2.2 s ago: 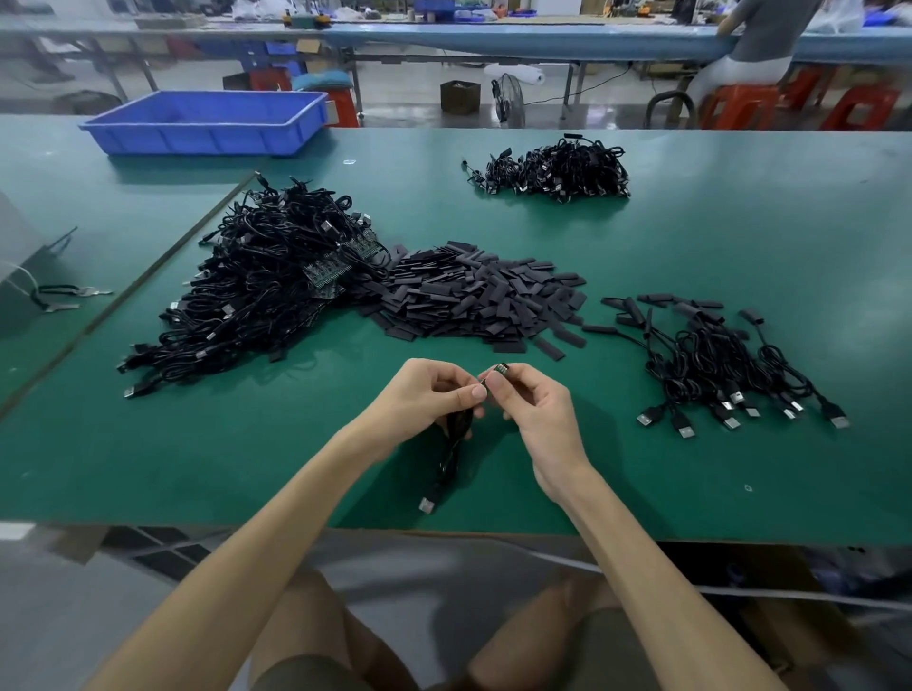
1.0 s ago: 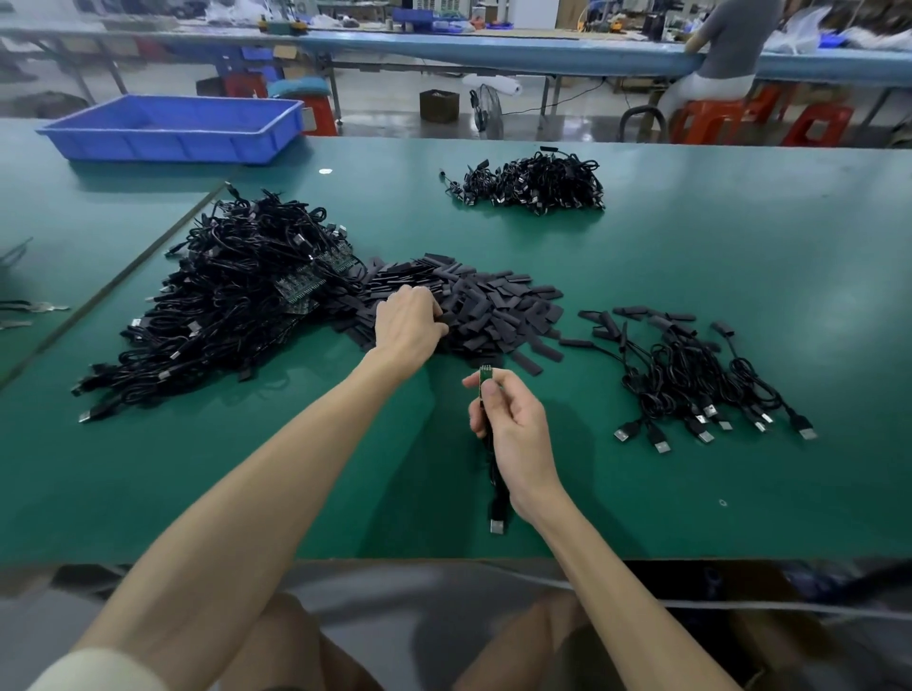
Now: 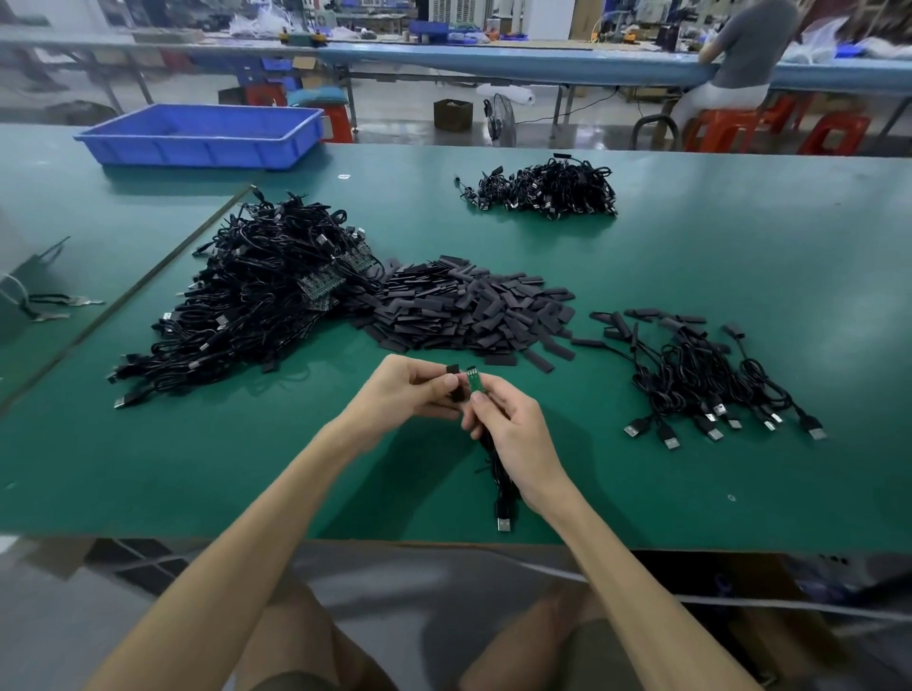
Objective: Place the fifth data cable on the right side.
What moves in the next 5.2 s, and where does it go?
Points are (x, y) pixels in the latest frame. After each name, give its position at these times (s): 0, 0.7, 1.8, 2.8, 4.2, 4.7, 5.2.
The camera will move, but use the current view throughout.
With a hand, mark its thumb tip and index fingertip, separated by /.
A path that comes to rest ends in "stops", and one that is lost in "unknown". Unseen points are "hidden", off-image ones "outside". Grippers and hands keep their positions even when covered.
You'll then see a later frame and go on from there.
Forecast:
coiled black USB data cable: (497, 467) (498, 459) (491, 460) (488, 469) (487, 459) (477, 469) (471, 473)
flat black protective sleeve: (456, 382) (446, 372) (432, 371) (436, 374) (444, 380) (451, 387) (452, 393)
left hand: (457, 382)/(468, 385) (445, 367)/(454, 357) (433, 370)/(442, 362) (436, 375)/(445, 362) (448, 373)/(453, 386) (456, 380)/(459, 396) (459, 379)/(457, 403)
right hand: (476, 393)/(458, 392) (470, 396)/(472, 402) (469, 396)/(465, 405) (464, 402)/(468, 411) (461, 394)/(469, 397) (462, 406)/(470, 409) (466, 407)/(473, 413)

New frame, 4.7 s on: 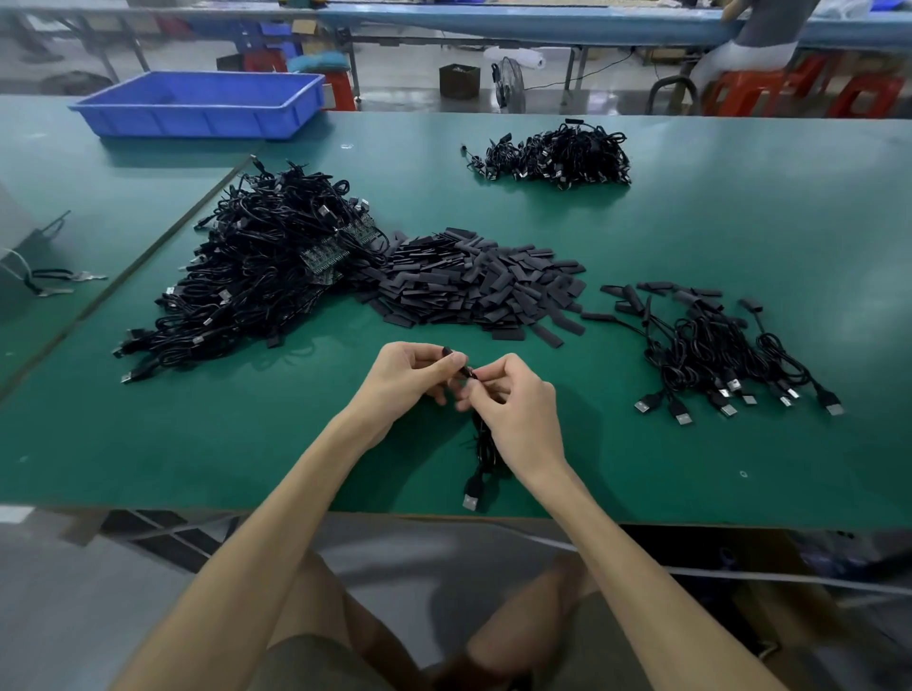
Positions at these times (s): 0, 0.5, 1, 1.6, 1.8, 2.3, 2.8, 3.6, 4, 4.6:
coiled black USB data cable: (484, 445) (478, 448) (478, 447) (480, 451) (482, 453) (482, 456) (492, 446) (493, 445) (483, 436) (480, 373)
flat black protective sleeve: (457, 362) (459, 368) (460, 367) (462, 367) (461, 369) (459, 369) (455, 374) (452, 374) (447, 357) (518, 347)
left hand: (463, 355)/(466, 371) (466, 354)/(464, 378) (461, 353)/(463, 376) (461, 360)/(463, 366) (461, 367)/(464, 371) (461, 366)/(463, 372) (455, 368)/(460, 361) (440, 355)/(458, 355) (429, 343)/(440, 339) (511, 342)/(503, 352)
right hand: (469, 381)/(477, 385) (473, 383)/(480, 388) (473, 381)/(482, 386) (470, 381)/(480, 386) (472, 384)/(482, 387) (470, 385)/(478, 391) (464, 391)/(470, 392) (458, 394)/(477, 396) (467, 379)/(471, 377) (526, 357)/(518, 341)

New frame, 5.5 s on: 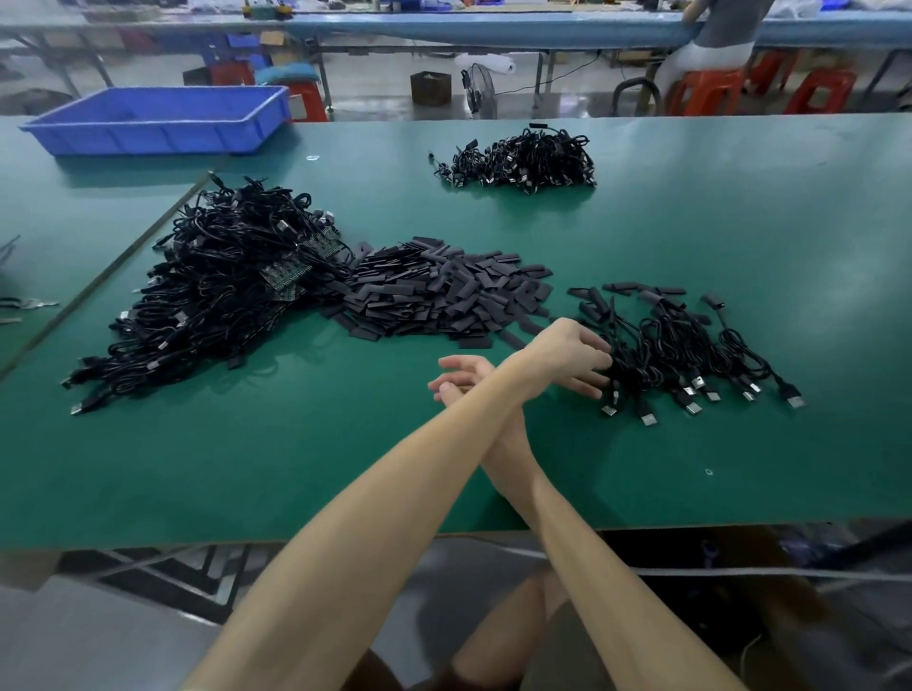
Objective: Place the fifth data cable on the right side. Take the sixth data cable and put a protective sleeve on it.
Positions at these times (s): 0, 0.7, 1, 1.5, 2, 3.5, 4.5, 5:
circuit board strip with attached black cables: (266, 279) (266, 279) (267, 268) (271, 259) (276, 261) (295, 328) (356, 397) (359, 390)
left hand: (599, 360)/(600, 351) (389, 287)/(403, 275) (276, 303)/(275, 277) (304, 281)/(279, 256) (298, 288)/(296, 241) (353, 322)/(342, 328) (351, 312)/(367, 278) (331, 293)/(351, 276)
right hand: (457, 395)/(456, 375) (443, 391)/(433, 381) (437, 397)/(429, 388) (439, 394)/(428, 387) (437, 397)/(425, 388) (428, 368)/(421, 375) (423, 381)/(424, 387) (430, 381)/(427, 386)

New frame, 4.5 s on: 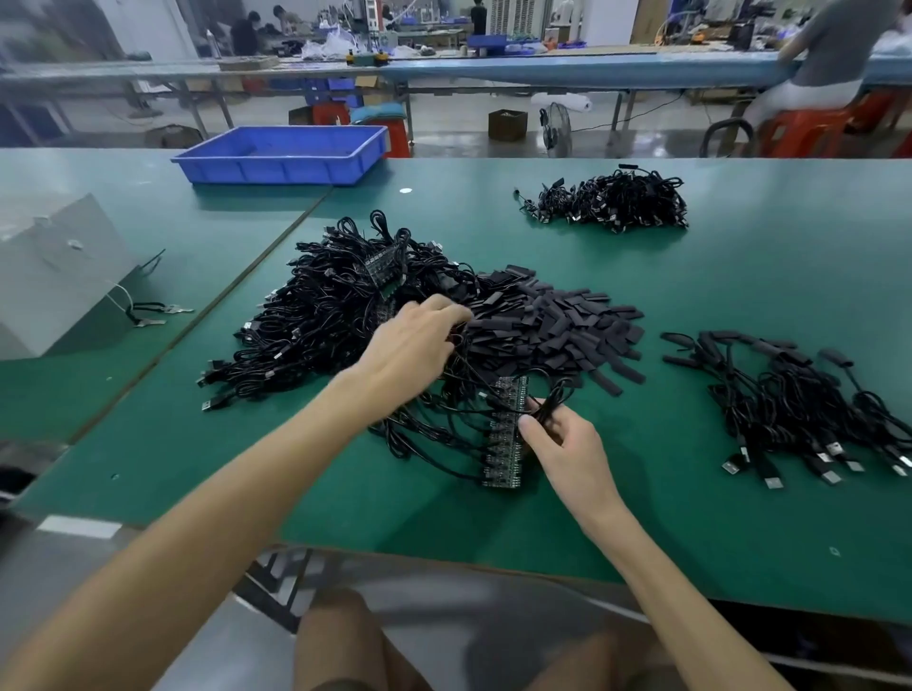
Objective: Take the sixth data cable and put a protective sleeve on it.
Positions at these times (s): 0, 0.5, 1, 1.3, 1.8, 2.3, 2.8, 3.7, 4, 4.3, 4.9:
circuit board strip with attached black cables: (453, 425) (454, 417) (451, 425) (453, 420) (454, 423) (472, 437) (465, 461) (454, 457) (455, 457) (456, 459) (456, 468)
coiled black USB data cable: (547, 407) (547, 406) (545, 410) (546, 408) (548, 410) (571, 406) (557, 410) (548, 412) (556, 397) (553, 408) (506, 378)
left hand: (452, 342)/(469, 311) (432, 322)/(450, 307) (436, 351)/(437, 317) (424, 327)/(427, 317) (456, 324)/(446, 301) (450, 384)/(500, 364) (456, 418)/(441, 412) (491, 393)/(494, 388) (494, 394)/(494, 391) (509, 395)/(502, 398) (532, 395)/(514, 386)
right hand: (518, 415)/(517, 421) (523, 416)/(519, 420) (520, 421)/(517, 418) (519, 419)/(516, 415) (521, 420)/(518, 417) (544, 419)/(539, 414) (537, 424)/(530, 422) (514, 424)/(523, 416) (541, 402)/(536, 413) (576, 391)/(541, 407) (531, 415)/(528, 395)

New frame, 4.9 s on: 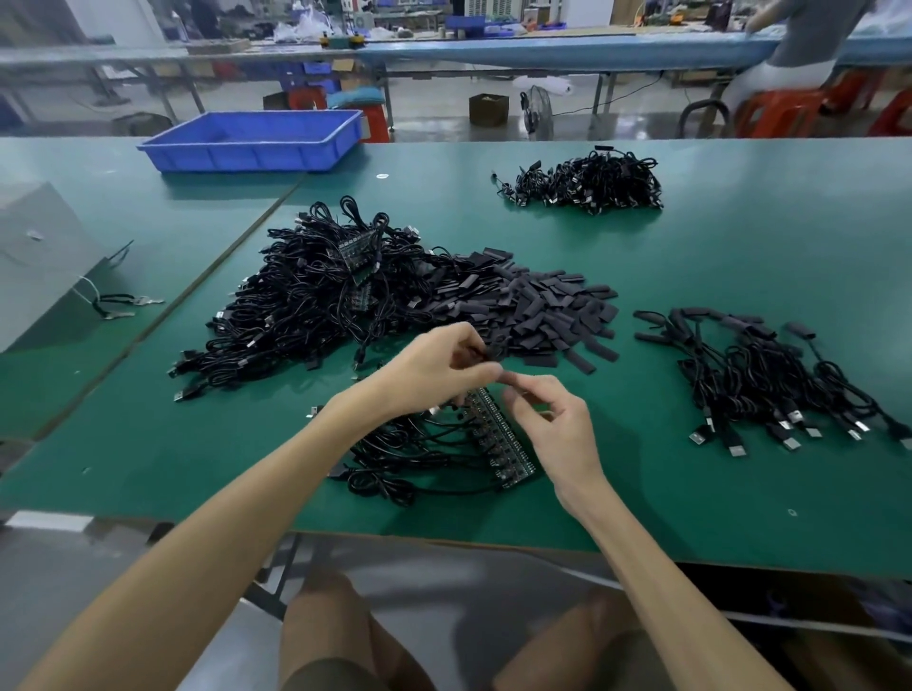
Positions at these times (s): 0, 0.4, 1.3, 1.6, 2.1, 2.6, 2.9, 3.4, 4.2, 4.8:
circuit board strip with attached black cables: (430, 445) (426, 441) (436, 447) (440, 454) (440, 457) (440, 457) (443, 462) (402, 449) (305, 436) (305, 436)
coiled black USB data cable: (477, 355) (388, 349) hidden hidden hidden (443, 364) (506, 374) (545, 378) (539, 446) (535, 450)
left hand: (503, 370)/(486, 362) (393, 352)/(395, 335) (479, 383)/(484, 374) (486, 389)/(489, 382) (487, 390)/(490, 383) (509, 348)/(518, 345) (542, 383)/(558, 362) (522, 452)/(503, 450) (463, 375)/(470, 346) (462, 366)/(453, 361)
right hand: (503, 390)/(500, 371) (482, 410)/(492, 373) (482, 398)/(482, 412) (489, 396)/(508, 427) (489, 399)/(514, 428) (489, 387)/(492, 390) (515, 383)/(513, 361) (590, 367)/(557, 360) (556, 365)/(556, 377) (528, 371)/(518, 377)

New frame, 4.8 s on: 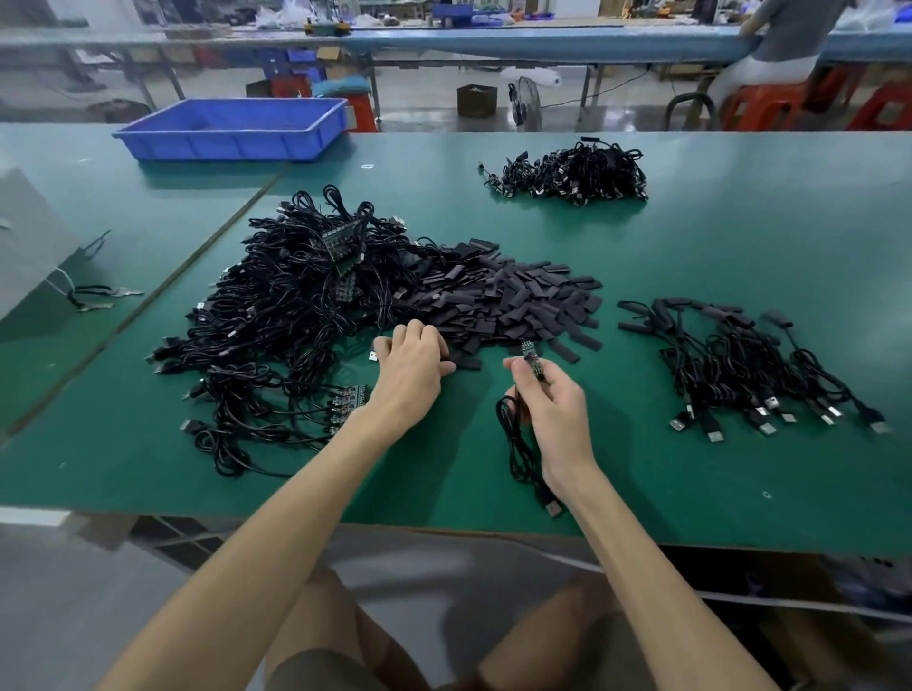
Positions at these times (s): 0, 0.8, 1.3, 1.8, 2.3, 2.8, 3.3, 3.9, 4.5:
coiled black USB data cable: (520, 439) (520, 449) (520, 460) (516, 458) (516, 465) (524, 453) (525, 453) (521, 457) (530, 471)
flat black protective sleeve: hidden (472, 368) (453, 368) (441, 362) (443, 373) (479, 390) (480, 404) (460, 374) (458, 375)
left hand: (448, 357)/(439, 352) (460, 362)/(493, 360) (488, 360)/(493, 376) (473, 355)/(477, 372) (487, 365)/(480, 385) (484, 397)/(501, 378) (502, 404)/(508, 378) (446, 381)/(468, 359) (416, 385)/(466, 358)
right hand: (513, 361)/(503, 367) (499, 372)/(481, 367) (485, 383)/(483, 404) (483, 383)/(472, 393) (480, 374)/(478, 402) (511, 365)/(497, 391) (510, 371)/(497, 378) (500, 371)/(489, 398) (474, 389)/(486, 426)

